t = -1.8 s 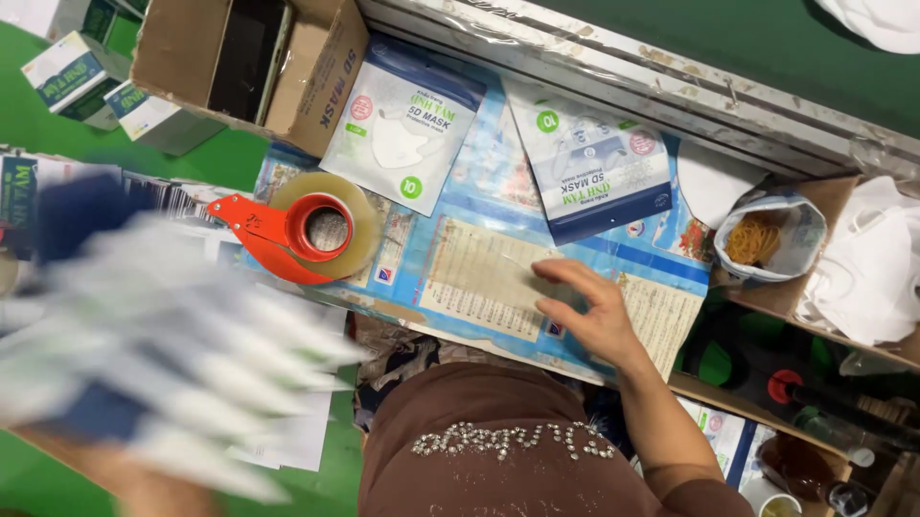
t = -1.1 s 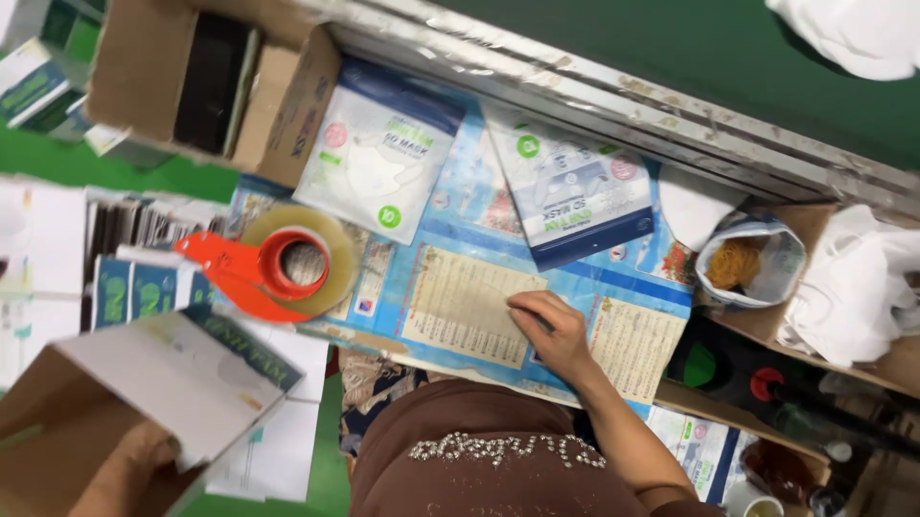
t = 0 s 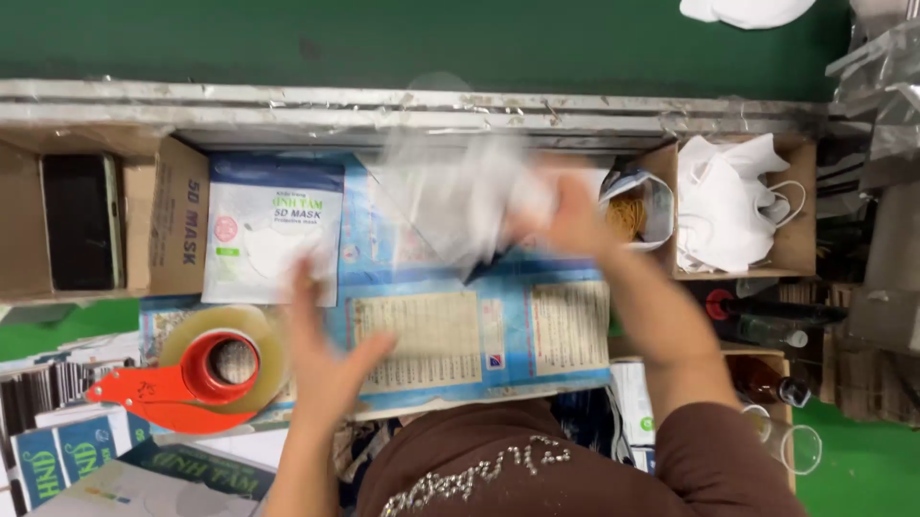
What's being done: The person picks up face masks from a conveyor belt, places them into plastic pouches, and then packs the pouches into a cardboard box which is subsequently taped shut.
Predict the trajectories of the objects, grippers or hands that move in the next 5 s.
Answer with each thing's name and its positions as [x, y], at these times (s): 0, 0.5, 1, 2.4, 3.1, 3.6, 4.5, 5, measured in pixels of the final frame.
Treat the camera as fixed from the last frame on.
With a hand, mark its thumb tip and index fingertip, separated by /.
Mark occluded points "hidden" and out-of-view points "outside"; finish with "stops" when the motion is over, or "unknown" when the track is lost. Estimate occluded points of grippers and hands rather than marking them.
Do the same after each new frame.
white and blue mask pouch: [479, 215] [479, 215] [479, 215] [554, 221] [529, 331] [555, 362] [526, 331] [335, 236]
stack of white face masks: [467, 194] [541, 369] [510, 382] [575, 275] [544, 352] hidden hidden hidden
left hand: [392, 346]/[320, 294] [450, 366]/[465, 318] [504, 384]/[511, 347] [530, 250]/[526, 249] [549, 379]/[541, 351] [546, 378]/[545, 360] [495, 307]/[464, 274] [363, 235]/[337, 196]
right hand: [508, 218]/[507, 180] [541, 380]/[520, 334] [520, 367]/[522, 331] [550, 290]/[547, 270] [546, 355]/[541, 339] [566, 369]/[569, 348] [596, 334]/[585, 332] [553, 289]/[556, 265]

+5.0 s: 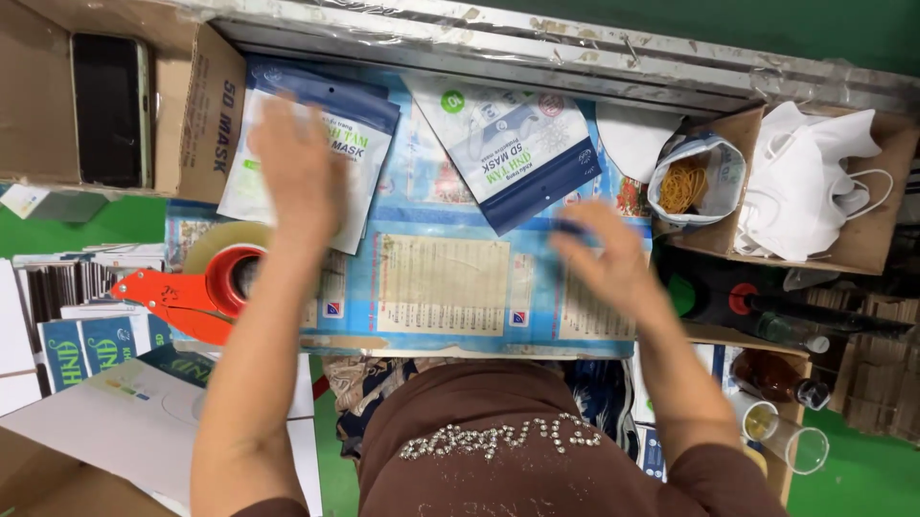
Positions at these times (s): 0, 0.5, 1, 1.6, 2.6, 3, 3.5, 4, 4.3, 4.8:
white and blue mask pouch: [313, 158] [297, 180] stops
stack of white face masks: hidden outside outside outside outside outside outside [529, 264] [513, 328] [540, 352]
left hand: [354, 168]/[325, 120] [541, 240]/[526, 150] [544, 264]/[519, 182] [431, 173]/[395, 143] [436, 174]/[403, 144] [475, 214]/[435, 151] [494, 239]/[487, 178] [500, 275]/[495, 245] [500, 324]/[500, 270] [532, 352]/[544, 328]
right hand: [555, 242]/[562, 216] [607, 4]/outside [608, 6]/outside [598, 5]/outside outside outside outside [535, 299]/[551, 240] [517, 327]/[529, 288] [533, 340]/[543, 298]

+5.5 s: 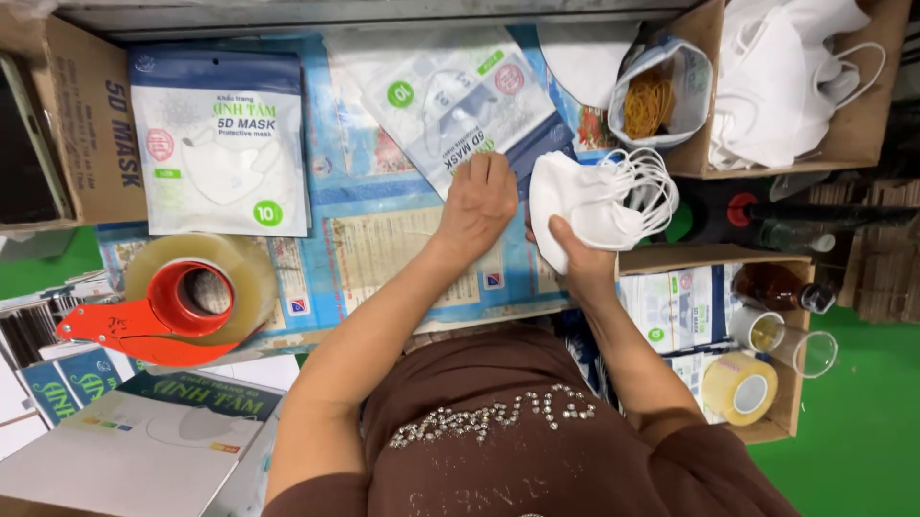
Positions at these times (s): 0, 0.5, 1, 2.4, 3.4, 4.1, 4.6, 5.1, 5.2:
white and blue mask pouch: [463, 118] [468, 128] [489, 132] [500, 283] [482, 256] [206, 128] [202, 141] stops
stack of white face masks: [597, 204] [565, 173] [546, 235] hidden hidden hidden hidden hidden hidden
stack of white face masks: hidden hidden hidden hidden hidden outside [456, 43] [389, 234] [415, 243]
left hand: [499, 190]/[497, 182] [503, 199]/[500, 194] [470, 173]/[466, 170] [503, 264]/[497, 241] [460, 231]/[453, 217] [208, 148]/[152, 105] [244, 145]/[186, 100] [413, 270]/[387, 194] [395, 275]/[390, 189]
right hand: [554, 224]/[552, 202] [533, 203]/[532, 181] [540, 219]/[551, 198] [530, 261]/[528, 236] [536, 280]/[541, 273] outside unknown

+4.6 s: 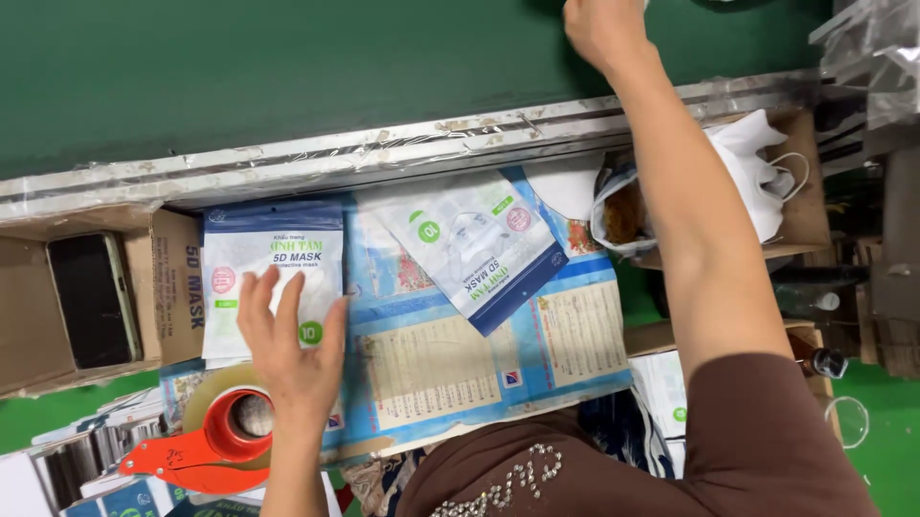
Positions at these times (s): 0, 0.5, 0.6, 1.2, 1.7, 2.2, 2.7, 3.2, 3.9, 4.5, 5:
white and blue mask pouch: [474, 248] [474, 248] [474, 248] [474, 248] [519, 260] [564, 283] [575, 365] [572, 420] [572, 420] [578, 448] [581, 436]
stack of white face masks: [543, 220] [482, 381] [508, 389] [596, 455] [655, 337] [644, 319] [626, 399] hidden hidden hidden hidden
left hand: [339, 306]/[294, 276] [494, 404]/[458, 327] [485, 417]/[464, 326] [560, 447]/[581, 420] [561, 332]/[561, 325] [575, 317]/[575, 310] [609, 384]/[592, 356] [622, 449]/[602, 407] [551, 407]/[545, 404] [586, 444]/[575, 424] [570, 422]/[555, 385]

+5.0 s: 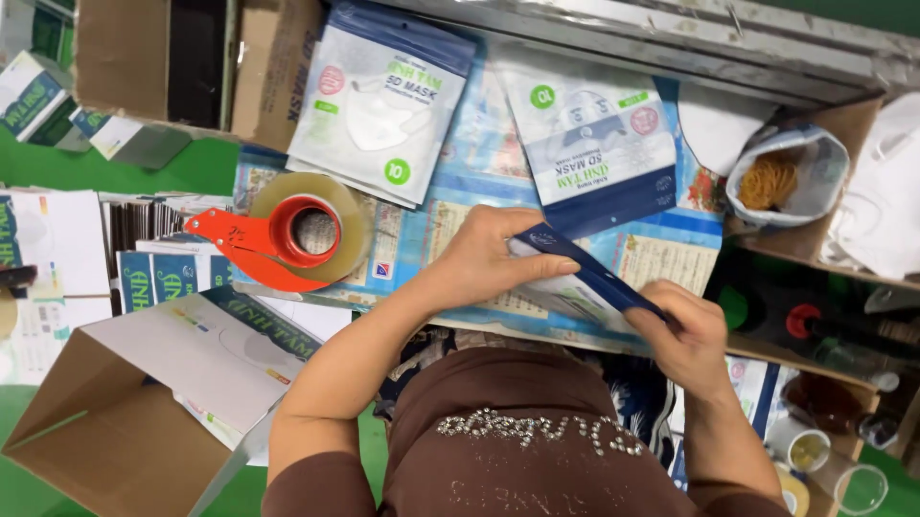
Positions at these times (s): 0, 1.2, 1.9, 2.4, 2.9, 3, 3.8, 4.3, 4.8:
white and blue mask pouch: [578, 280] [408, 93] stops
stack of white face masks: hidden hidden outside outside outside outside outside [542, 257] [589, 273]
left hand: [570, 273]/[567, 240] [509, 172]/[483, 126] [509, 157]/[488, 122] [504, 164]/[483, 129] [501, 163]/[480, 128] [500, 163]/[479, 128] [504, 178]/[481, 138] [534, 271]/[541, 220] [574, 290]/[593, 252]
right hand: [627, 311]/[633, 308] outside outside outside outside outside outside [561, 284]/[579, 222] [592, 286]/[602, 254]

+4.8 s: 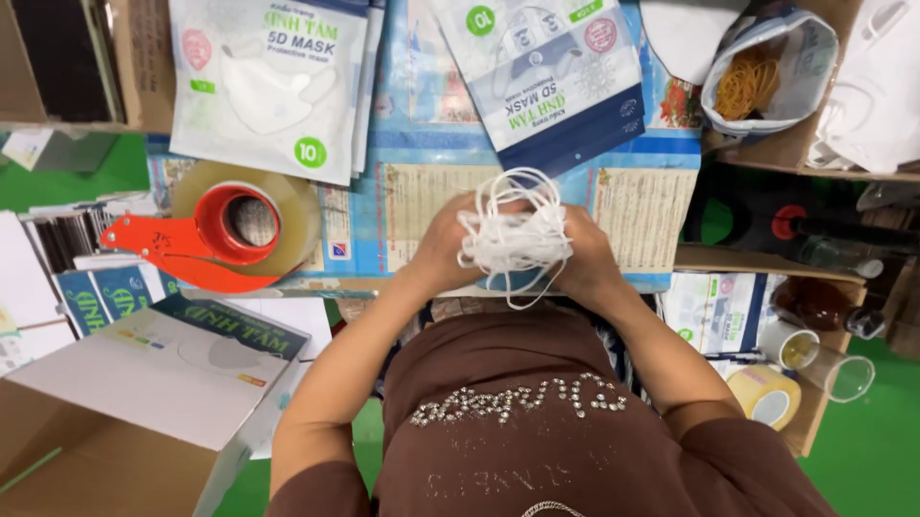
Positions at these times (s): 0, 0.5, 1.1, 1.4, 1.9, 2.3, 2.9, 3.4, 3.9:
white and blue mask pouch: [546, 79] [546, 79] [515, 76] [527, 81] [523, 112] [523, 224] [542, 249] [506, 233] [239, 99]
stack of white face masks: [515, 237] [543, 301] [641, 175] [618, 155] [626, 183] [558, 248] hidden hidden hidden
left hand: [510, 255]/[521, 213] [516, 282]/[540, 257] [528, 149]/[529, 141] [534, 159]/[538, 141] [540, 207]/[535, 187] [552, 276]/[546, 241] [535, 238]/[535, 226] [482, 195]/[464, 189] [241, 88]/[152, 55]
right hand: [530, 246]/[534, 211] [532, 270]/[533, 216] [587, 193]/[586, 168] [561, 181]/[560, 152] [551, 203]/[552, 175] [552, 242]/[549, 229] [548, 241]/[546, 218] [549, 264]/[555, 263] [423, 133]/[408, 111]

